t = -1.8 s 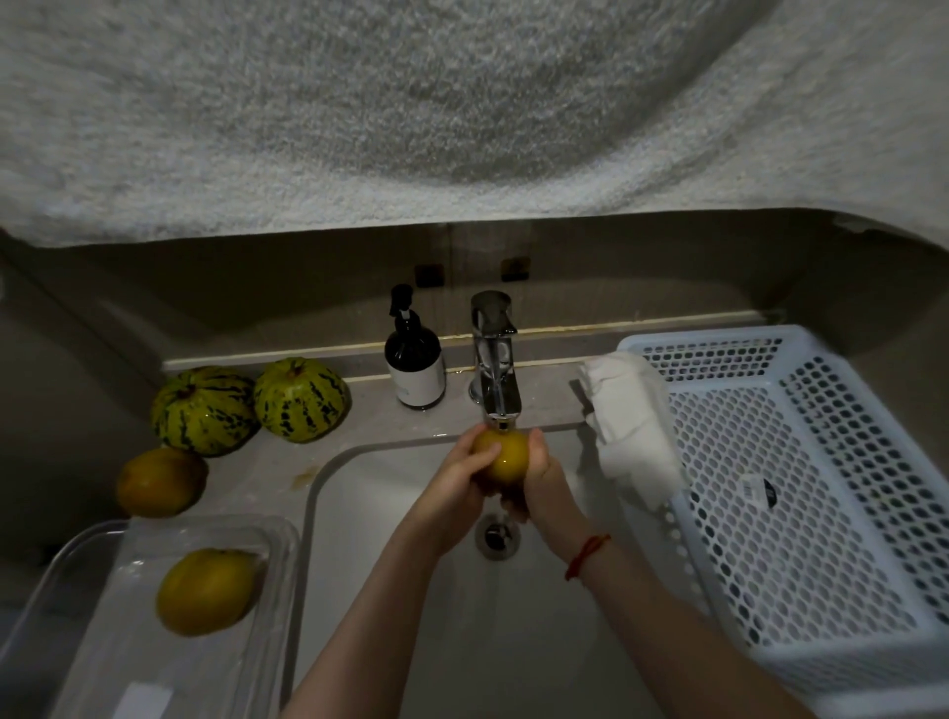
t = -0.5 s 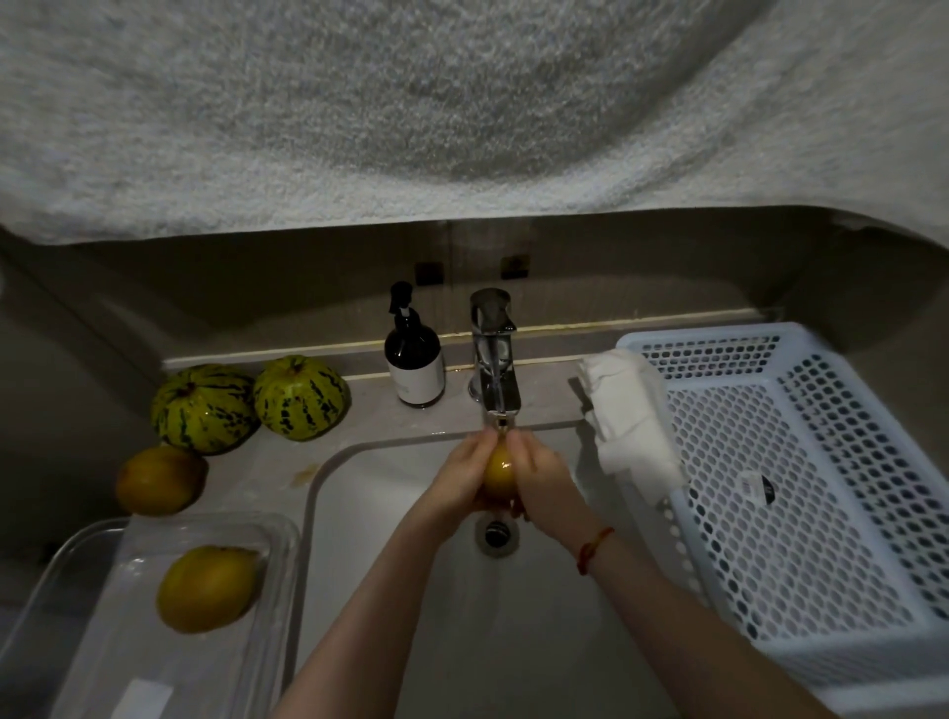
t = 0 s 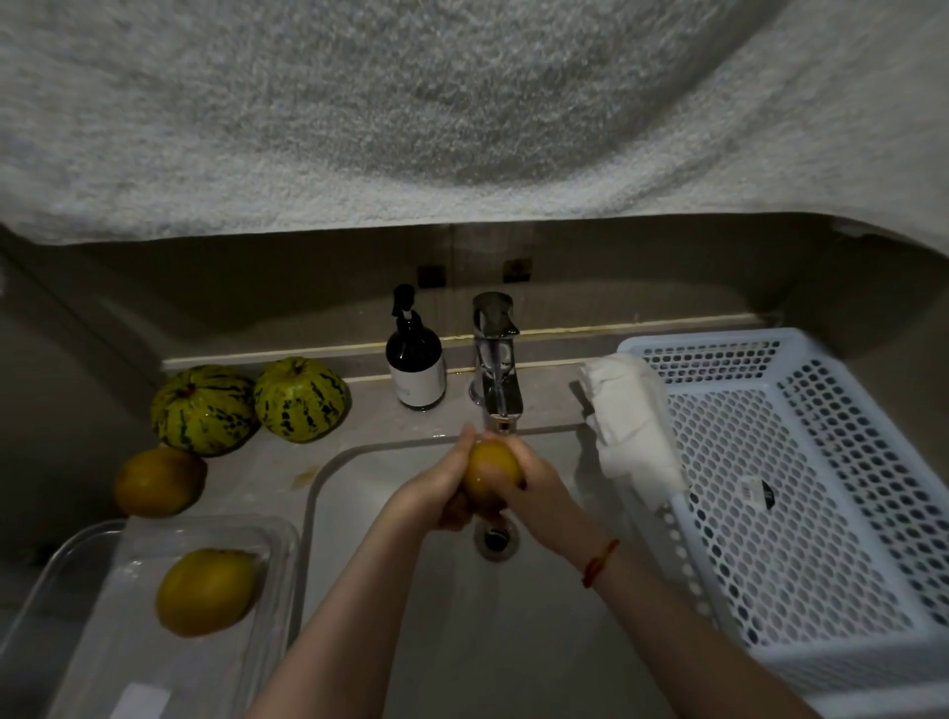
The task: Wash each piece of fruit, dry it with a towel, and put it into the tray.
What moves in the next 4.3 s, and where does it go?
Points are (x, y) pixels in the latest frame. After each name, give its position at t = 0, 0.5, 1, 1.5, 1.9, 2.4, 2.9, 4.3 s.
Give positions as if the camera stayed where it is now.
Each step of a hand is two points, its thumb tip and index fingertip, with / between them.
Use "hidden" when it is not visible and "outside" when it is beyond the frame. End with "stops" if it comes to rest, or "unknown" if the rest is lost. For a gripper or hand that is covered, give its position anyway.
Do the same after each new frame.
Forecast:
yellow-orange round fruit: (491, 474) (480, 457) (495, 468) (500, 470) (501, 461) (484, 497) (507, 495) (578, 442)
small white cloth: (633, 426) (633, 426) (633, 426) (633, 426) (633, 426) (633, 426) (633, 426) (720, 343)
left hand: (470, 421)/(490, 485) (454, 424)/(483, 450) (494, 429)/(510, 435) (477, 441)/(498, 457) (485, 426)/(510, 451) (473, 460)/(499, 489) (484, 453)/(508, 485) (566, 403)/(598, 437)
right hand: (477, 464)/(474, 442) (474, 456)/(477, 421) (509, 436)/(492, 449) (520, 422)/(501, 450) (496, 311)/(510, 349) (512, 459)/(507, 477) (506, 461)/(511, 477) (791, 320)/(824, 279)

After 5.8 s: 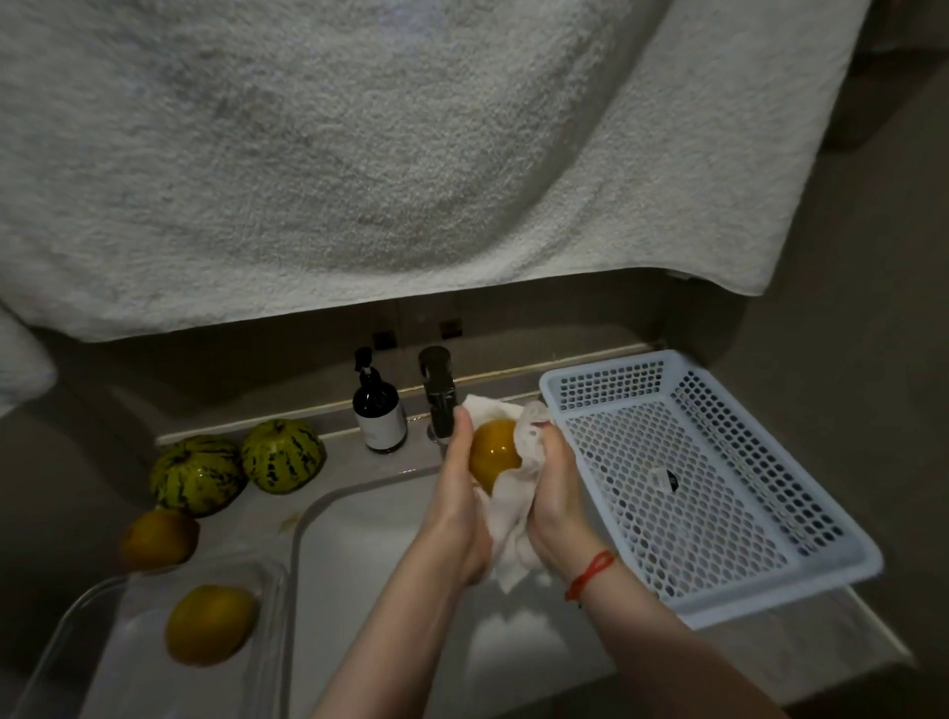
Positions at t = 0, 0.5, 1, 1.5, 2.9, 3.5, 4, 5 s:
small white cloth: (513, 489) (510, 496) (510, 476) (519, 475) (502, 446) (509, 434) (501, 437) (552, 394)
left hand: (471, 409)/(526, 423) (504, 428)/(516, 438) (496, 417)/(520, 443) (494, 430)/(500, 428) (497, 416)/(526, 443) (486, 405)/(520, 420) (484, 418)/(525, 429) (498, 417)/(504, 419)
right hand: (533, 410)/(496, 419) (533, 428)/(513, 446) (505, 436)/(492, 422) (533, 415)/(519, 404) (518, 439)/(497, 422) (503, 435)/(513, 387) (506, 429)/(490, 407) (571, 359)/(549, 364)

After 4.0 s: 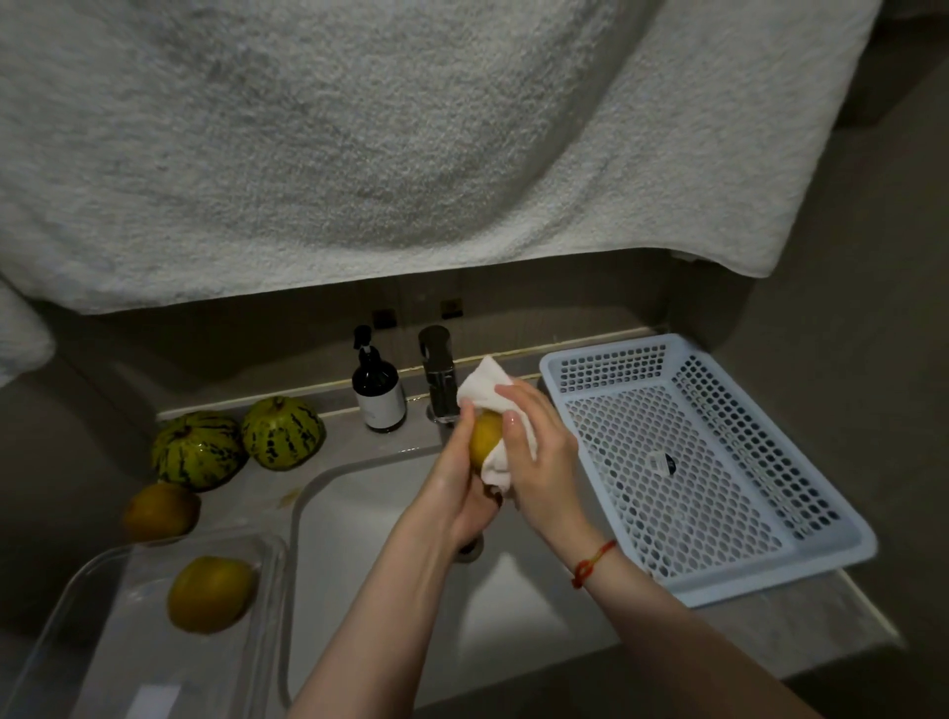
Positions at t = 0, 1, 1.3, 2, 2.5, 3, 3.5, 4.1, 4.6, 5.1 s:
yellow-orange round fruit: (488, 437) (507, 432) (511, 435) (506, 444) (310, 542) (197, 669) (207, 669) (181, 674) stops
yellow-orange round fruit: (160, 513) (160, 513) (160, 513) (160, 513) (160, 513) (160, 513) (160, 513) (160, 513) (162, 507) (174, 460)
small white cloth: (498, 415) (551, 376) (567, 381) (555, 395) stops
left hand: (482, 396)/(523, 409) (496, 396)/(502, 399) (501, 400)/(508, 405) (487, 411)/(503, 417) (307, 546)/(286, 512) (188, 697)/(172, 664) (198, 691)/(170, 651) (117, 636)/(100, 601) (175, 527)/(141, 494) (189, 478)/(150, 442)
right hand: (504, 407)/(488, 386) (572, 341)/(550, 345) (606, 401)/(604, 386) (576, 368)/(565, 350) (288, 594)/(290, 503) (177, 717)/(159, 623) (190, 713)/(167, 628) (128, 627)/(131, 560) (160, 505)/(182, 511) (165, 468)/(196, 457)

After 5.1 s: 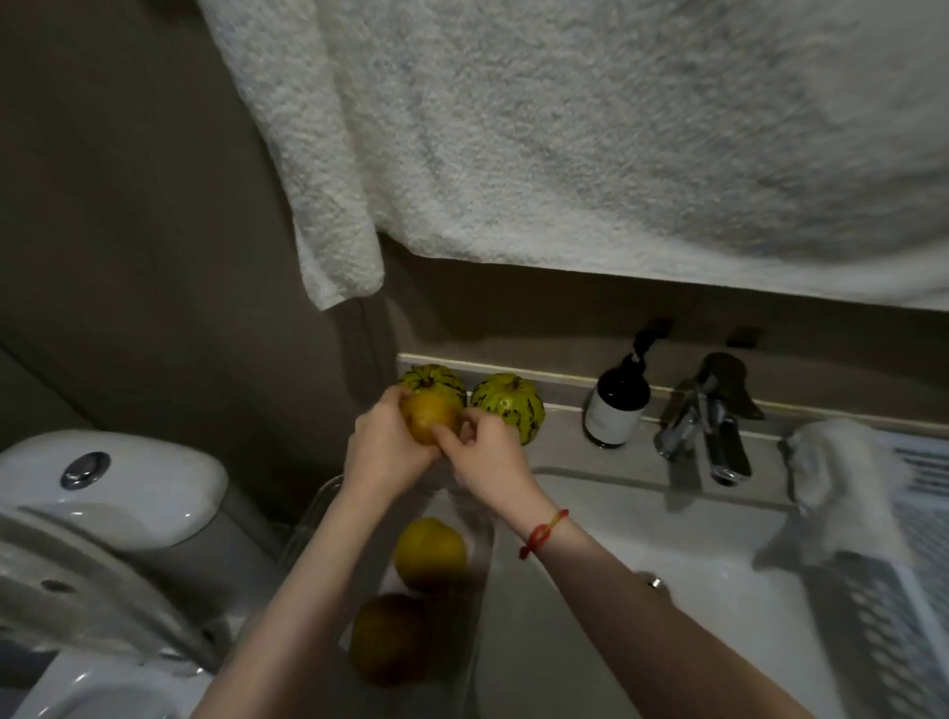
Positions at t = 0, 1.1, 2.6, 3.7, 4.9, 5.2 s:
yellow-orange round fruit: (432, 414) (686, 512) (694, 514) (684, 524) (696, 513) (691, 524)
left hand: (447, 439)/(417, 389) (724, 543)/(681, 486) (688, 469)/(707, 498) (693, 501)/(703, 484) (693, 471)/(707, 481) (702, 510)/(710, 483)
right hand: (431, 422)/(448, 418) (753, 384)/(740, 407) (682, 503)/(683, 476) (690, 478)/(677, 503) (679, 507)/(696, 472) (702, 478)/(677, 508)

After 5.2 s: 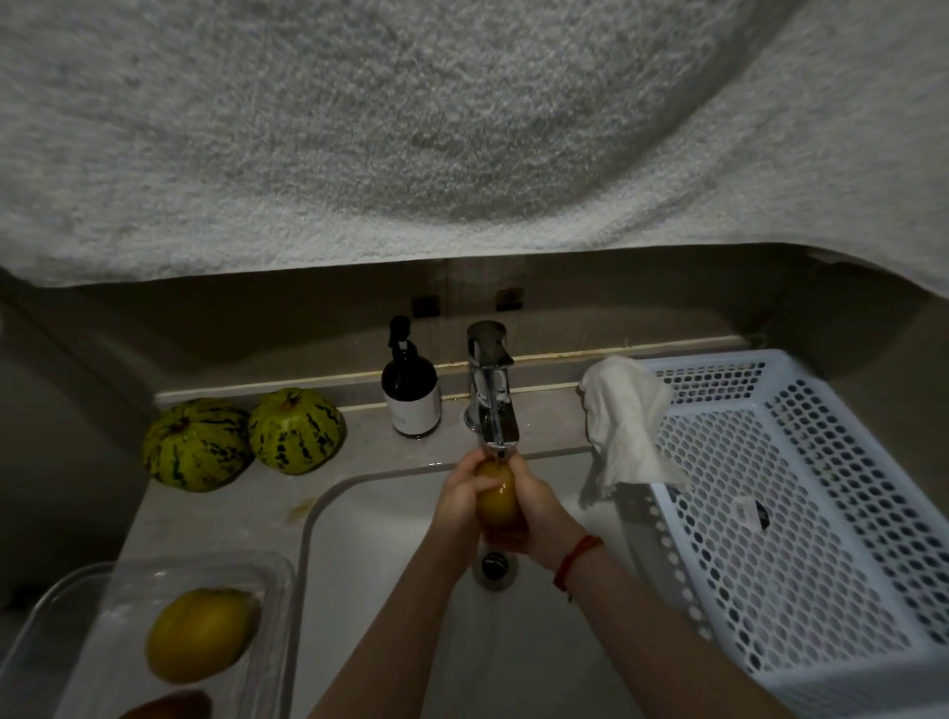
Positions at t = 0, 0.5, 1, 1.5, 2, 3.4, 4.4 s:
yellow-orange round fruit: (497, 494) (495, 484) (496, 490) (492, 501) (498, 480) (503, 469) (471, 502)
left hand: (498, 480)/(505, 450) (486, 446)/(494, 464) (509, 479)/(508, 449) (479, 460)/(496, 461) (481, 448)/(490, 453) (472, 443)/(499, 446) (457, 460)/(463, 478)
right hand: (498, 447)/(484, 481) (479, 485)/(479, 454) (506, 446)/(494, 474) (484, 460)/(477, 460) (478, 476)/(485, 446) (543, 392)/(522, 427) (501, 369)/(514, 397)

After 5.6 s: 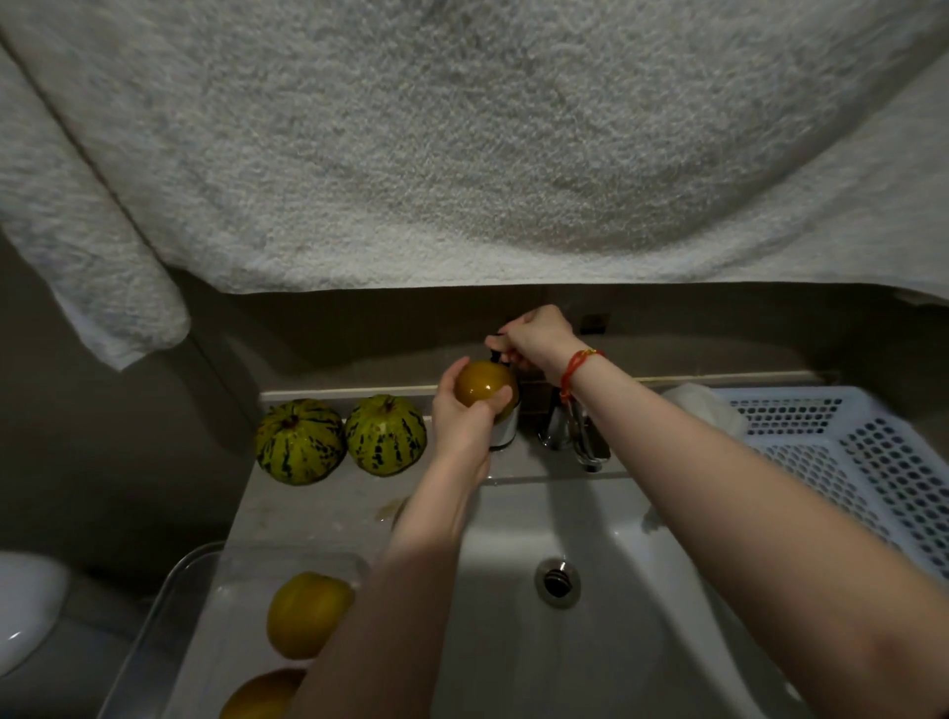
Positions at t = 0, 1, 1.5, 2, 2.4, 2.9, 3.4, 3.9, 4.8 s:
yellow-orange round fruit: (485, 387) (479, 387) (485, 446) (537, 497) (578, 517) (603, 530) (592, 535) (603, 533) (593, 539)
left hand: (510, 390)/(468, 355) (506, 393)/(469, 353) (497, 436)/(488, 401) (517, 452)/(545, 457) (558, 478)/(575, 483) (616, 501)/(620, 492) (601, 475)/(612, 506) (618, 489)/(606, 477) (586, 482)/(604, 519)
right hand: (493, 339)/(495, 340) (486, 340)/(493, 325) (482, 399)/(458, 398) (514, 506)/(517, 458) (565, 487)/(556, 477) (595, 480)/(576, 497) (597, 524)/(587, 471) (632, 481)/(597, 502) (620, 505)/(596, 486)

